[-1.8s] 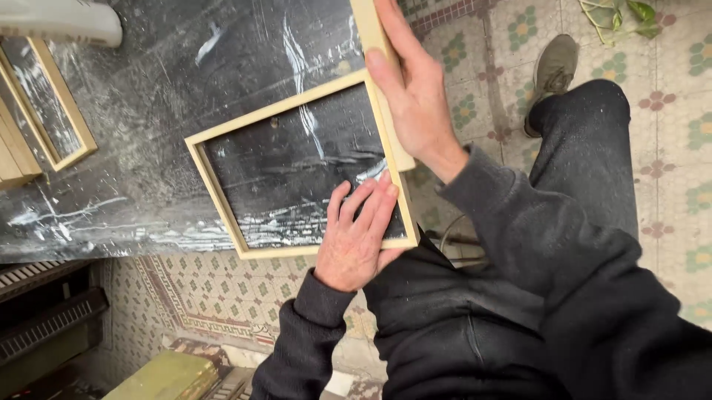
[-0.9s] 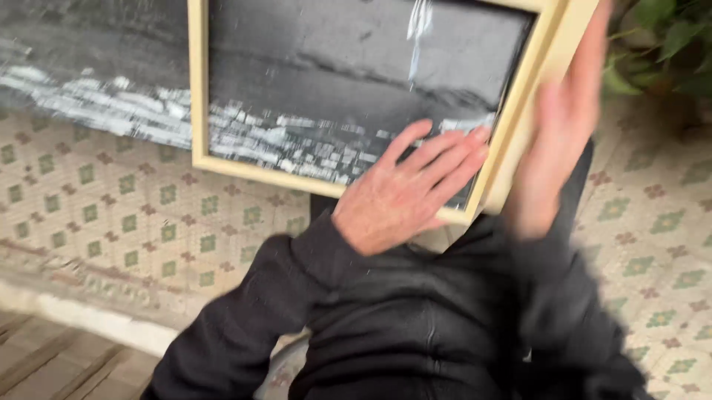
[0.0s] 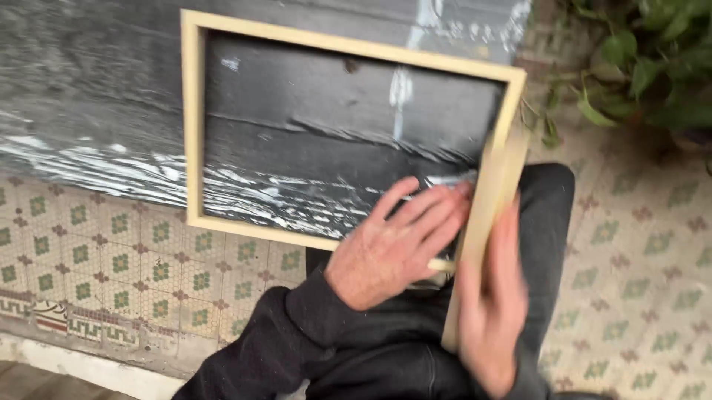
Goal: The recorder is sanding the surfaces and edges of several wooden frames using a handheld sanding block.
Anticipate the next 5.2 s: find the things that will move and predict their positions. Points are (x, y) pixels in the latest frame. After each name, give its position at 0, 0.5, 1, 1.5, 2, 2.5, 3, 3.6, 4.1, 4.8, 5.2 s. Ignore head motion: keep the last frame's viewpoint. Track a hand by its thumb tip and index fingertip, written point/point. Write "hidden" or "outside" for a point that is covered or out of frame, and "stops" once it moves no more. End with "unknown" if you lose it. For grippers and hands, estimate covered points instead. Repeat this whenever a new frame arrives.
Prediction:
rectangular light wooden frame: (343, 147) (350, 139) (352, 143) (344, 138) (355, 139) (361, 135) (389, 142) (396, 144) (407, 142) (401, 199) (403, 110)
long wooden sanding block: (485, 239) (486, 249) (523, 143) (525, 104) (557, 71) (539, 240) (536, 236) (564, 237) (564, 239) (590, 252) (532, 230)
left hand: (439, 259)/(466, 193) (437, 267)/(468, 199) (441, 266)/(471, 195) (440, 264)/(469, 191) (435, 270)/(471, 195) (439, 256)/(466, 213) (479, 260)/(468, 209) (437, 268)/(491, 197) (439, 229)/(459, 212) (354, 112)/(351, 94) (313, 66)/(297, 62)
right hand: (478, 221)/(516, 166) (482, 241)/(524, 192) (505, 165)/(554, 111) (514, 133)/(554, 80) (594, 26)/(605, 27) (536, 245)/(563, 211) (532, 244)/(556, 207) (558, 242)/(588, 207) (556, 248)/(588, 213) (585, 267)/(613, 225) (560, 247)/(549, 174)

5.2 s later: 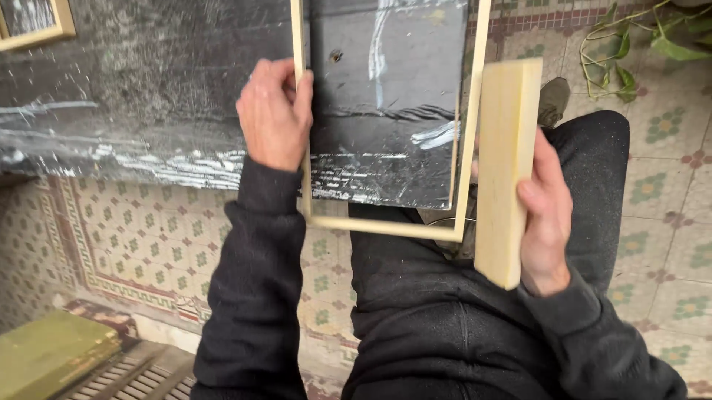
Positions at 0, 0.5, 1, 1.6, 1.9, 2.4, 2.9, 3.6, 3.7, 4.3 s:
rectangular light wooden frame: (389, 94) (376, 95) (379, 106) (381, 101) (384, 107) (384, 102) (377, 96) (372, 103) (376, 96) (378, 109)
long wooden sanding block: (506, 174) (507, 137) (498, 168) (467, 184) (454, 114) (464, 153) (462, 229) (466, 116) (463, 211) (480, 127)
left hand: (308, 75)/(296, 75) (390, 148)/(368, 89) (452, 229)/(457, 154) (437, 223)/(448, 154) (441, 222)/(446, 153) (439, 222)/(446, 153) (437, 218)/(445, 150) (444, 218)/(444, 147) (446, 216)/(446, 143) (453, 225)/(454, 149)
right hand: (526, 183)/(521, 121) (519, 152)/(518, 98) (500, 186)/(520, 136) (463, 198)/(487, 150) (453, 95)/(451, 72) (463, 158)/(479, 119) (461, 213)/(481, 160) (470, 133)/(488, 79) (460, 202)/(485, 153) (476, 143)/(509, 91)

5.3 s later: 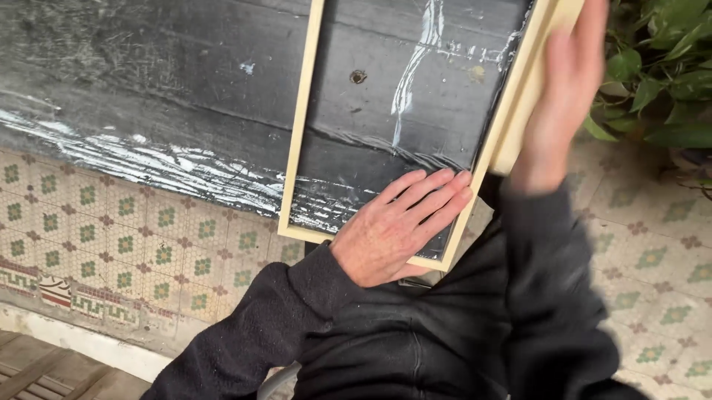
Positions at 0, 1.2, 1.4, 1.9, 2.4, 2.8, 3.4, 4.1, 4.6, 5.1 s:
rectangular light wooden frame: (406, 117) (429, 107) (426, 113) (399, 123) (384, 131) (376, 134) (388, 118) (404, 112) (406, 118) (390, 119)
long wooden sanding block: (536, 72) (536, 121) (519, 155) (498, 189) (493, 202) (488, 206) (506, 107) (487, 126) (469, 208) (457, 249)
left hand: (428, 273)/(468, 187) (439, 279)/(484, 170) (451, 280)/(486, 168) (439, 274)/(480, 171) (428, 277)/(457, 178) (417, 274)/(442, 178) (412, 267)/(446, 170) (413, 263)/(455, 161) (423, 259)/(464, 157) (425, 261)/(461, 163)
right hand: (545, 58)/(573, 5) (537, 134)/(572, 91) (521, 160)/(554, 119) (502, 164)/(536, 112) (488, 190)/(521, 138) (485, 198)/(512, 148) (499, 122)/(540, 67) (485, 129)/(510, 85) (462, 217)/(491, 168) (457, 225)/(487, 178)

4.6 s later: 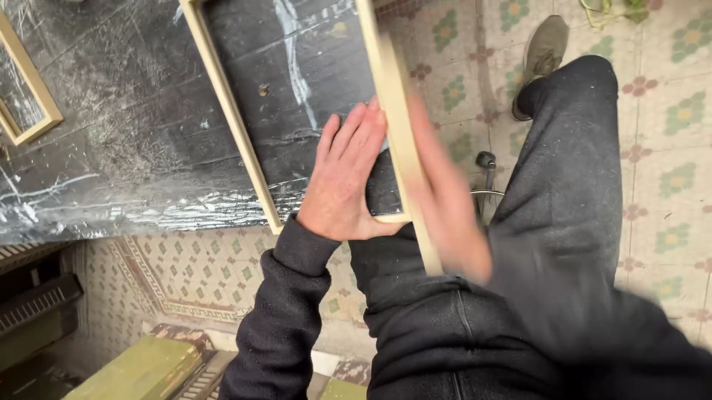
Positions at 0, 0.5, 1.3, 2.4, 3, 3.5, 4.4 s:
rectangular light wooden frame: (309, 106) (295, 116) (293, 93) (302, 106) (291, 108) (297, 111) (295, 114)
long wooden sanding block: (409, 156) (414, 200) outside (415, 111) outside outside (401, 32)
right hand: (408, 166)/(412, 107) (403, 177)/(412, 118) (375, 4)/outside (398, 89)/(426, 16) outside outside outside

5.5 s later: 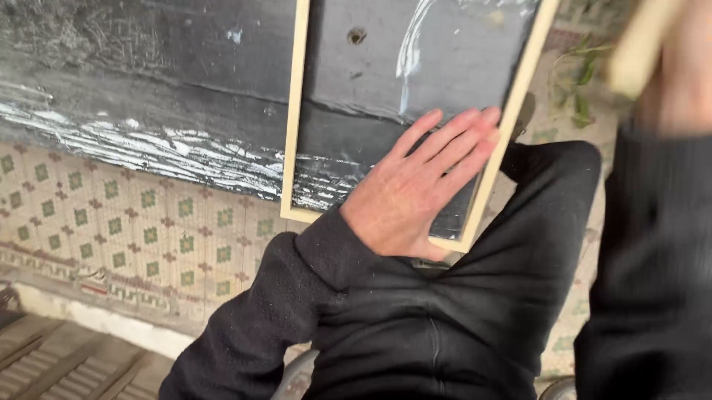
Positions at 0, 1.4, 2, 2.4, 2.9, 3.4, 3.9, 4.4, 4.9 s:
rectangular light wooden frame: (406, 83) (406, 80) (404, 83) (430, 61) (399, 107) (414, 144) (360, 114) (367, 113) (353, 111)
long wooden sanding block: (645, 44) outside (562, 205) (562, 209) (626, 240) (564, 312) (538, 252) (540, 244) (486, 255)
left hand: (448, 250)/(490, 128) (440, 261)/(487, 128) (448, 254)/(471, 241) (559, 20)/outside outside (248, 83)/(235, 67) (212, 114)/(189, 101) (455, 251)/(486, 180) (453, 252)/(490, 183)
right hand: (591, 114)/(622, 63) outside (561, 203)/(588, 169) (566, 208)/(590, 174) (637, 242)/(664, 193) (604, 337)/(577, 225) (562, 269)/(533, 179) (562, 263)/(540, 186) (486, 254)/(526, 202)

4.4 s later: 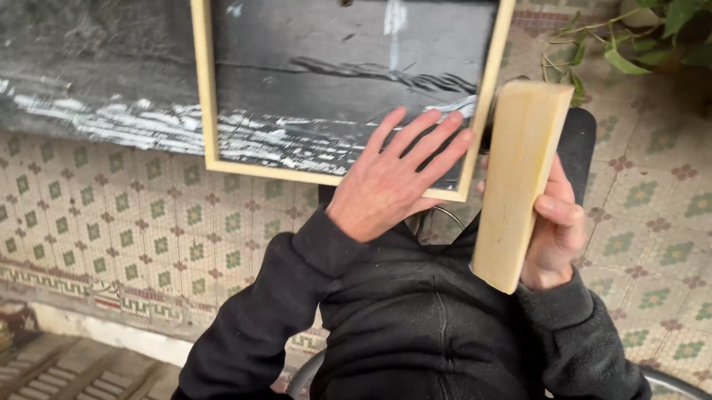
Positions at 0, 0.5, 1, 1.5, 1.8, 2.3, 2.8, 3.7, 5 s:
rectangular light wooden frame: (350, 76) (338, 77) (331, 75) (348, 99) (344, 88) (325, 76) (334, 87) (337, 82) (332, 97)
long wooden sanding block: (520, 183) (472, 203) (463, 211) (472, 189) (474, 156) (454, 207) (488, 108) (510, 20) (489, 57)
left hand: (445, 205)/(464, 127) (443, 207)/(467, 130) (438, 201)/(458, 126) (435, 205)/(460, 133) (438, 207)/(457, 129) (442, 204)/(452, 119) (442, 207)/(457, 124) (438, 212)/(463, 123) (426, 205)/(444, 119)
right hand: (538, 193)/(515, 133) (471, 200)/(505, 150) (468, 193)/(499, 138) (474, 169)/(502, 116) (475, 149)/(498, 99) (463, 190)/(489, 141) (490, 116)/(514, 67) (518, 3)/outside (486, 65)/(517, 4)

